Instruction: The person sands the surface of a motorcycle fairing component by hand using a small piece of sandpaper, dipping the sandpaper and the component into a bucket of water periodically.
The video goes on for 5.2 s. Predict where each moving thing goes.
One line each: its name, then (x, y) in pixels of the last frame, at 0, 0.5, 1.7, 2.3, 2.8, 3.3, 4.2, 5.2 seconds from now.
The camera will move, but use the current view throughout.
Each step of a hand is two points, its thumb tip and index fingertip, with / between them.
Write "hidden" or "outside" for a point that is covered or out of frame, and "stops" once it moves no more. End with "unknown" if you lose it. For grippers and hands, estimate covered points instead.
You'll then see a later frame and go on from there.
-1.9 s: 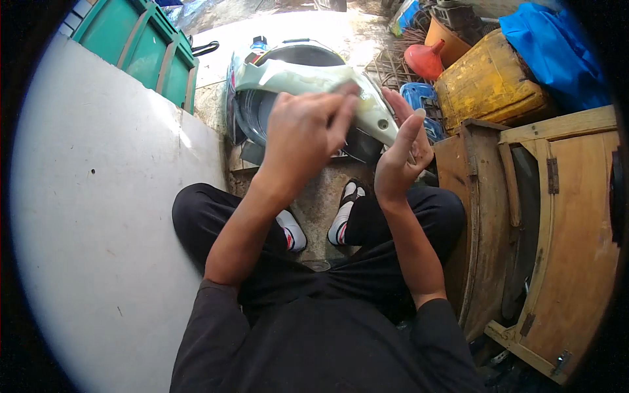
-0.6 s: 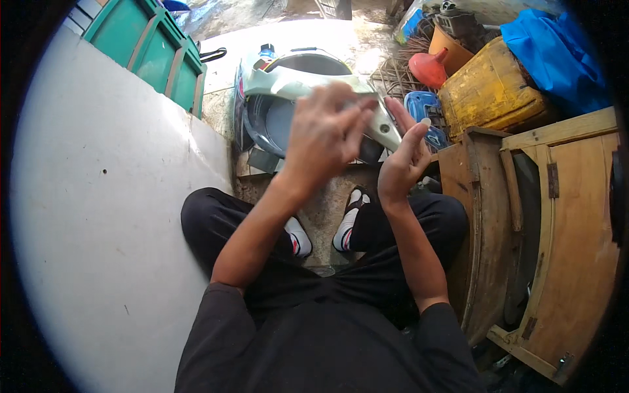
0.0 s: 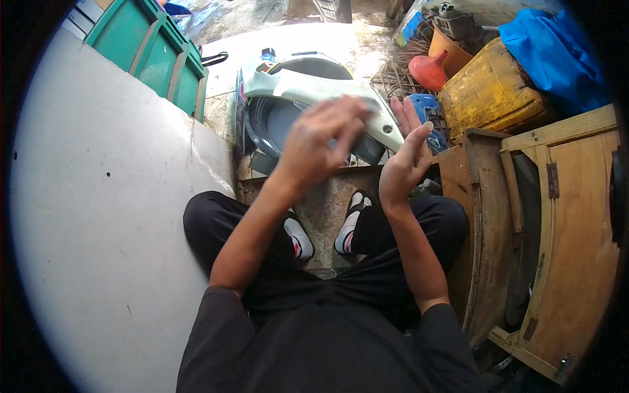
small reddish-brown piece of sandpaper: (368, 105) (363, 116) (352, 100) (381, 143) (348, 117) (373, 136) (334, 112) (344, 115)
left hand: (356, 127)/(363, 110) (339, 130)/(349, 116) (341, 117)/(352, 101) (356, 143)/(370, 132) (338, 128)/(350, 119) (350, 137)/(365, 131) (331, 123)/(344, 116) (335, 125)/(352, 119)
right hand: (432, 127)/(407, 100) (447, 140)/(420, 107) (474, 141)/(439, 109) (457, 145)/(423, 115) (460, 141)/(429, 112) (453, 143)/(421, 111) stops

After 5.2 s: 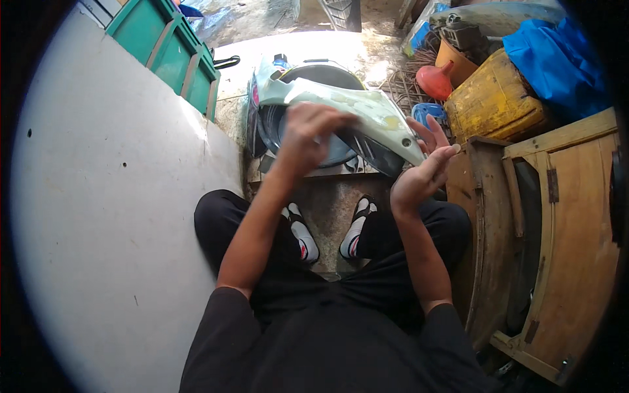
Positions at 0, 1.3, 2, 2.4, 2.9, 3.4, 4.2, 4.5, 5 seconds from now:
pale green motorcycle fairing panel: (344, 100) (334, 103) (339, 101) (350, 102) (345, 98) (348, 98) (339, 95) (335, 94) (348, 83)
small reddish-brown piece of sandpaper: (353, 121) (373, 135) (315, 99) (317, 91) (295, 96) (321, 97) (284, 92) (283, 94) (293, 75)
left hand: (344, 131)/(360, 125) (352, 136)/(367, 130) (312, 106)/(320, 98) (315, 97)/(318, 94) (295, 100)/(298, 99) (320, 109)/(321, 114) (295, 99)/(297, 105) (290, 98)/(294, 108) (302, 76)/(297, 89)
right hand: (456, 149)/(427, 118) (449, 147)/(421, 116) (463, 144)/(435, 114) (474, 143)/(450, 117) (473, 142)/(446, 116) (472, 141)/(448, 118) (473, 141)/(448, 118) (469, 137)/(445, 115) (469, 123)/(445, 109)

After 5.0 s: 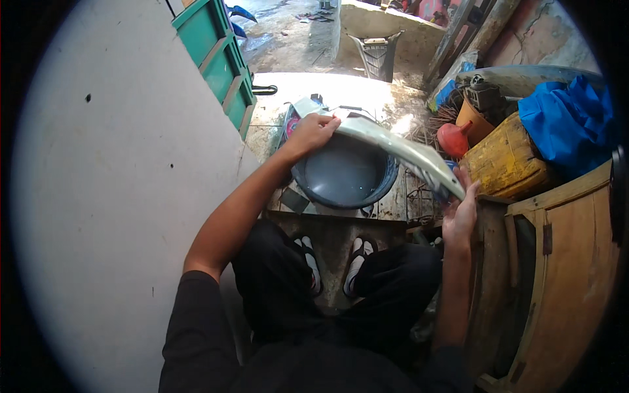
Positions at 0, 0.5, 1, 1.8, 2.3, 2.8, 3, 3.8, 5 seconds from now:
pale green motorcycle fairing panel: (381, 137) (345, 154) (344, 135) (295, 93) (280, 116) (281, 114) (284, 117) (289, 111) (292, 122)
small reddish-brown piece of sandpaper: (333, 120) (319, 149) (329, 119) (304, 111) (299, 130) (299, 130) (303, 131) (307, 131) (313, 135)
left hand: (342, 123)/(335, 133) (311, 142)/(321, 143) (327, 120)/(334, 121) (305, 108)/(305, 107) (299, 129)/(298, 125) (299, 131)/(298, 125) (303, 131)/(301, 125) (305, 132)/(305, 125) (311, 137)/(310, 129)
right hand: (481, 183)/(462, 169) (440, 231)/(424, 223) (434, 226)/(422, 221) (373, 156)/(365, 158) (341, 152)/(337, 157) (338, 146)/(338, 142) (348, 168)/(342, 173) (328, 131)/(324, 123) (353, 177)/(347, 180)

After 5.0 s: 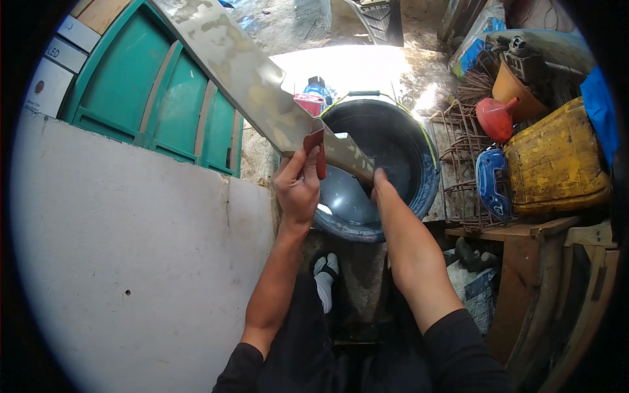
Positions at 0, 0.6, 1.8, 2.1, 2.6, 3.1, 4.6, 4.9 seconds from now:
pale green motorcycle fairing panel: (289, 122) (283, 118) (272, 116) (278, 112) (211, 94) (274, 42) (362, 175) (358, 175)
small reddish-brown piece of sandpaper: (316, 149) (311, 146) (312, 148) (315, 154) (252, 130) (229, 153) (343, 155) (339, 159)
left hand: (314, 153)/(310, 141) (308, 147)/(305, 133) (306, 147)/(307, 134) (309, 153)/(312, 138) (238, 135)/(241, 112) (225, 164)/(224, 133) (361, 185)/(343, 159) (360, 185)/(337, 161)
right hand: (376, 169)/(369, 172) (358, 147)/(350, 150) (337, 130)/(328, 136) (353, 122)/(337, 142) (356, 97)/(354, 137) (431, 71)/(419, 119) (424, 180)/(427, 189) (419, 178)/(422, 170)

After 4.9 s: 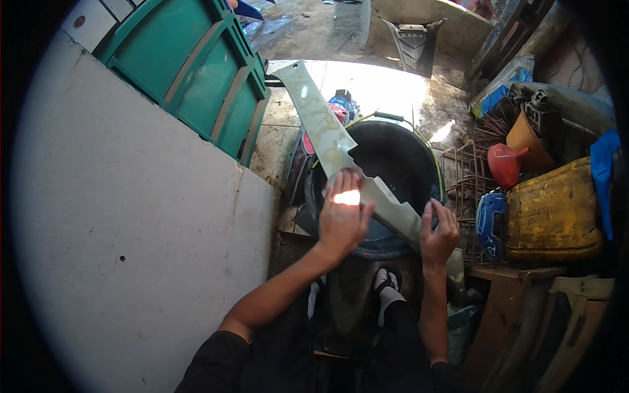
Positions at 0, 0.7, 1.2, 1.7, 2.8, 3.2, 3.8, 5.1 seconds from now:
pale green motorcycle fairing panel: (369, 193) (368, 188) (373, 192) (377, 199) (373, 196) (372, 194) (378, 194) (381, 197)
small reddish-brown piece of sandpaper: (355, 173) (353, 154) (345, 141) (348, 144) (338, 148) (337, 150) (366, 172) (369, 169)
left hand: (370, 202)/(353, 175) (377, 177)/(352, 151) (374, 160)/(343, 138) (380, 166)/(348, 145) (371, 175)/(339, 151) (368, 178)/(341, 154) (385, 207)/(363, 174) (387, 217)/(373, 181)
right hand: (426, 207)/(430, 200) (384, 201)/(391, 197) (384, 202)/(391, 196) (387, 201)/(391, 195) (386, 200)/(391, 195) (388, 200)/(390, 195) (396, 199)/(395, 198) (425, 193)/(416, 192)

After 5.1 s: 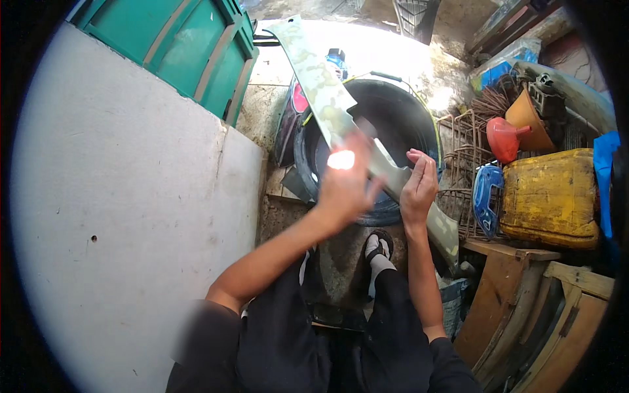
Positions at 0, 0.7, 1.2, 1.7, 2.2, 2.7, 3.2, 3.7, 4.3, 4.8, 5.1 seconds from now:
pale green motorcycle fairing panel: (375, 159) (352, 144) (351, 145) (381, 163) (356, 147) (354, 146) (373, 161) (367, 157) (370, 161) (367, 161) (364, 153)
small reddish-brown piece of sandpaper: (364, 129) (388, 151) (385, 150) (364, 125) (392, 156) (377, 146) (356, 131) (343, 128) (341, 122) (400, 186) (398, 175)
left hand: (382, 181)/(368, 142) (396, 201)/(388, 158) (388, 186)/(384, 153) (383, 163)/(381, 138) (394, 183)/(394, 158) (398, 177)/(391, 161) (372, 171)/(361, 138) (369, 170)/(355, 139) (368, 167)/(359, 137) (396, 216)/(395, 180) (393, 206)/(391, 169)
right hand: (423, 158)/(413, 156) (425, 160)/(412, 158) (424, 159)/(413, 157) (426, 159)/(414, 156) (439, 165)/(424, 153) (436, 165)/(425, 155) (425, 160)/(421, 152) (409, 163)/(410, 158) (412, 173)/(411, 180) (413, 173)/(411, 181) (408, 164)/(404, 171)

